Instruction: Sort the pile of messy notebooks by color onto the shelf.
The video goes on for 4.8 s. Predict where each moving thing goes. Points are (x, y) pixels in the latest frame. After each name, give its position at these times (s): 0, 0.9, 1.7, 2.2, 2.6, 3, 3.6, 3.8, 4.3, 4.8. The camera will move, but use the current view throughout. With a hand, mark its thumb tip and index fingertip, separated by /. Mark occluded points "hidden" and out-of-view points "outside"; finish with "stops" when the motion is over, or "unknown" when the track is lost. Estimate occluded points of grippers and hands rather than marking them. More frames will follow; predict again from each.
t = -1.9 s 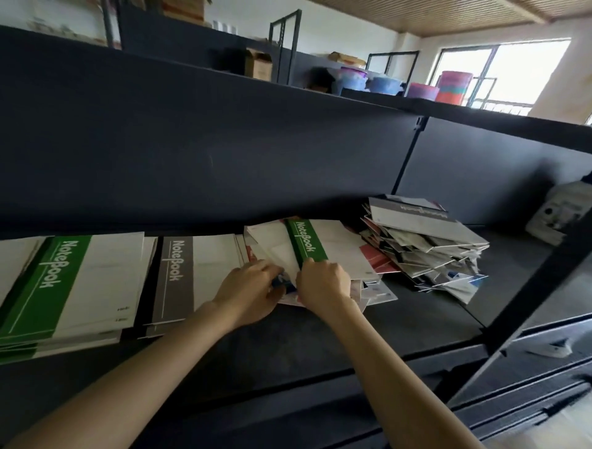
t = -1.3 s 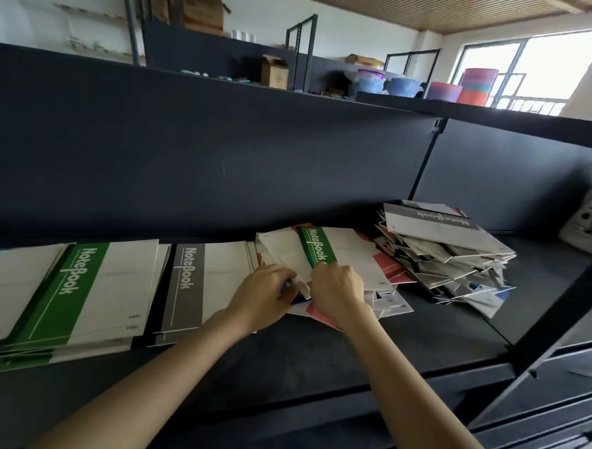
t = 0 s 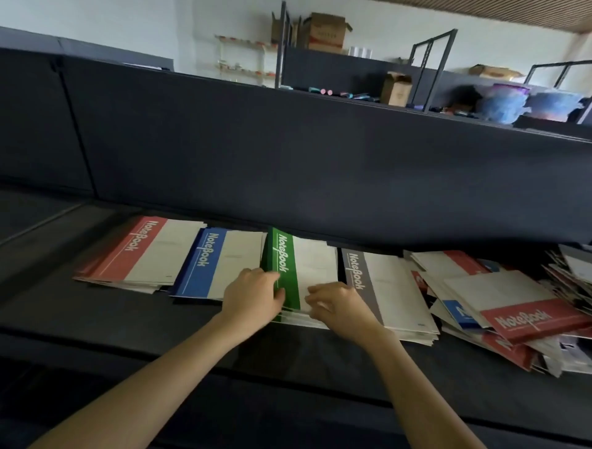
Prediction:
red and white notebook: (513, 304) (513, 304) (485, 303) (350, 246) (270, 257) (211, 239) (177, 253) (179, 253) (181, 239) (181, 239)
left hand: (286, 282)/(283, 266) (422, 307)/(425, 288) unknown
right hand: (312, 304)/(306, 296) (461, 313)/(463, 292) (443, 299)/(437, 290) (385, 296)/(377, 279) (305, 305)/(298, 261) (192, 267)/(187, 258) (118, 280)/(125, 279) (119, 283)/(128, 282) (226, 285)/(229, 290) (363, 301)/(357, 306)

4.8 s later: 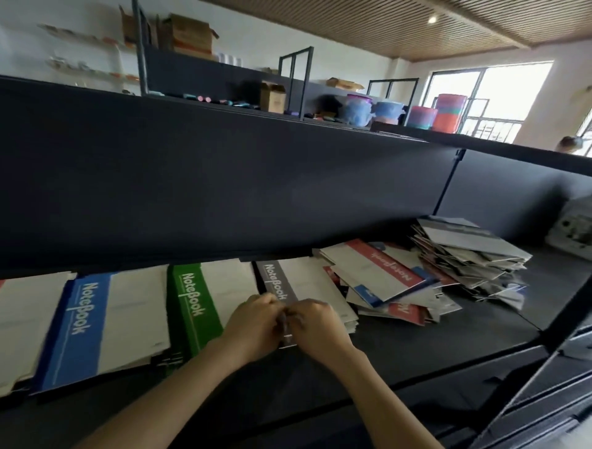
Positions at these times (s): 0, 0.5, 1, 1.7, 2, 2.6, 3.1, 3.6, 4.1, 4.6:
red and white notebook: (372, 268) (372, 268) (369, 262) (331, 294) (336, 305) (276, 255) (79, 294) (4, 328) outside outside
left hand: (283, 315)/(294, 305) (326, 313)/(326, 296) (330, 305)/(330, 288) (306, 319)/(319, 284) (316, 349)/(335, 304) (244, 296)/(255, 268) (21, 410)/(24, 355) outside (102, 348)/(113, 324) (270, 316)/(270, 301)
right hand: (287, 312)/(283, 318) (370, 286)/(374, 288) (377, 278)/(378, 269) (394, 280)/(386, 280) (395, 280)/(385, 280) (309, 265)/(301, 256) (70, 346)/(63, 347) outside (94, 356)/(99, 349) (300, 316)/(295, 311)

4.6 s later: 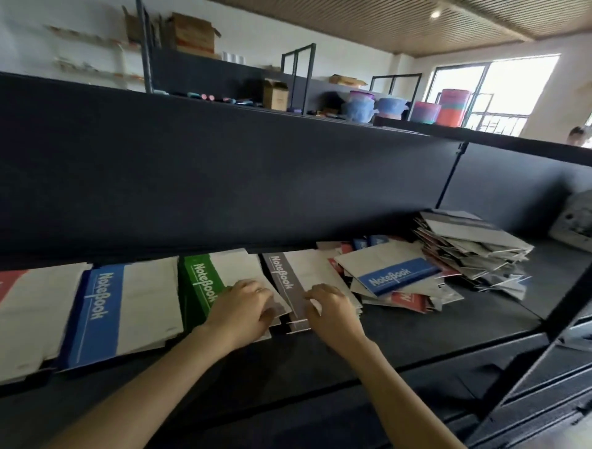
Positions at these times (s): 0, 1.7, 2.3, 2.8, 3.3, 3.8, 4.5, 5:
blue and white notebook: (387, 266) (283, 278) (167, 302) (144, 304) (150, 290) stops
blue and white notebook: (379, 240) (379, 240) (379, 240) (379, 240) (379, 240) (379, 240) (390, 264) (394, 264)
left hand: (278, 303)/(277, 289) (278, 275)/(269, 266) (143, 291)/(132, 282) (122, 309)/(126, 304) (231, 292)/(230, 282) (357, 287)/(360, 268) (385, 274)/(372, 263) (393, 262)/(396, 264)
right hand: (306, 303)/(302, 299) (305, 284)/(298, 277) (177, 356)/(169, 295) (138, 336)/(136, 317) (243, 306)/(244, 293) (373, 285)/(376, 268) (389, 289)/(390, 277) (387, 298)/(394, 285)

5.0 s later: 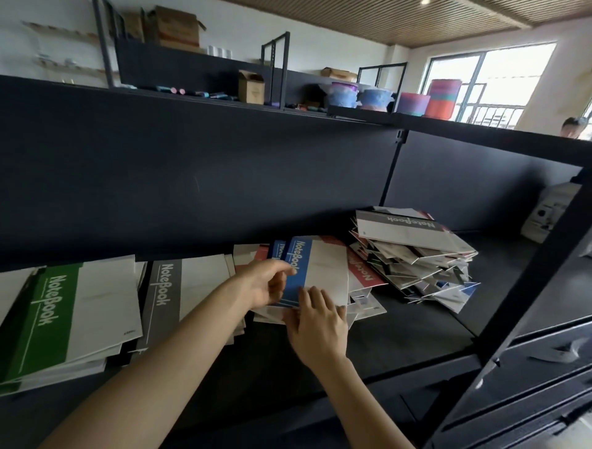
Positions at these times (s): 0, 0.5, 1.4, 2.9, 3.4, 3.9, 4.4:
blue and white notebook: (317, 270) (318, 271) (318, 261) (329, 262) (311, 266) (234, 265) (38, 284)
left hand: (293, 272)/(294, 274) (300, 264)/(288, 264) (295, 288)/(280, 260) (300, 268)/(291, 254) (271, 281)/(266, 253) (190, 284)/(199, 268) outside
right hand: (284, 315)/(298, 298) (290, 310)/(300, 314) (306, 291)/(306, 287) (311, 299)/(308, 298) (315, 301)/(312, 285) (214, 304)/(213, 301) outside/(5, 348)

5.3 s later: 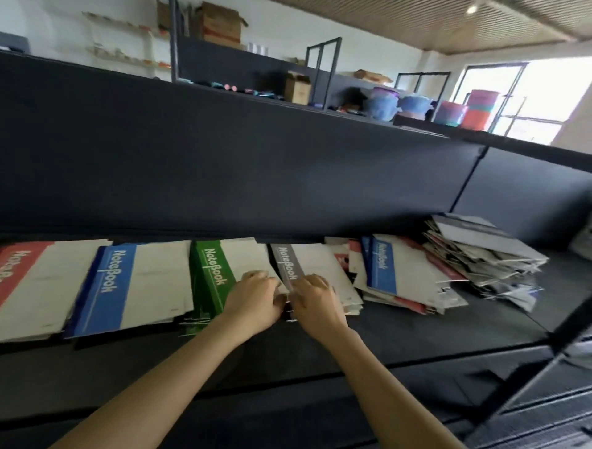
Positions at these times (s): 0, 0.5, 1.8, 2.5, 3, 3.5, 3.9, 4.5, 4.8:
blue and white notebook: (403, 270) (403, 270) (377, 271) (165, 261) (160, 279) (150, 268) stops
red and white notebook: (439, 266) (439, 266) (439, 266) (439, 266) (439, 266) (439, 266) (439, 266) (439, 266) (416, 257)
left hand: (283, 292)/(280, 281) (384, 300)/(382, 274) (364, 294)/(372, 276) (130, 329)/(141, 291) (127, 330)/(138, 301) (226, 301)/(233, 289) (332, 293)/(336, 272) (405, 288)/(405, 271) (403, 288)/(405, 281)
right hand: (292, 293)/(291, 289) (401, 300)/(399, 280) (383, 292)/(374, 279) (162, 309)/(149, 294) (159, 327)/(136, 298) (243, 315)/(230, 296) (340, 294)/(331, 277) (413, 278)/(410, 265) (411, 273)/(413, 265)

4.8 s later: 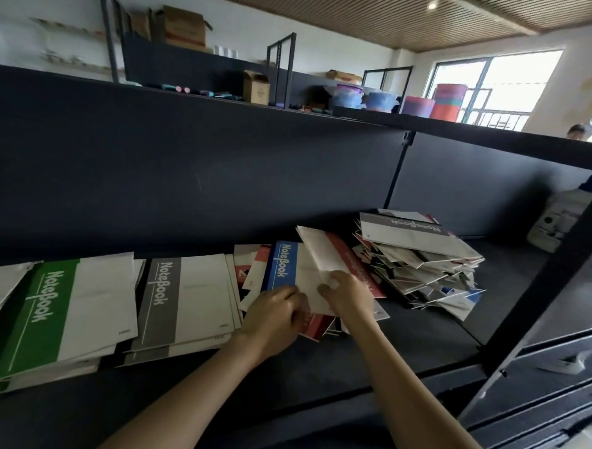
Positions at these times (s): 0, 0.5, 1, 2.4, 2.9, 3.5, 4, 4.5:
red and white notebook: (340, 262) (322, 259) (289, 289) (220, 285) outside outside outside outside
left hand: (301, 305)/(308, 296) (300, 285)/(297, 275) (251, 297)/(254, 286) (173, 321)/(192, 280) outside outside outside (106, 317)/(123, 302)
right hand: (321, 284)/(328, 273) (350, 299)/(343, 286) (346, 312)/(330, 296) (213, 322)/(199, 291) outside outside outside (123, 320)/(138, 306)

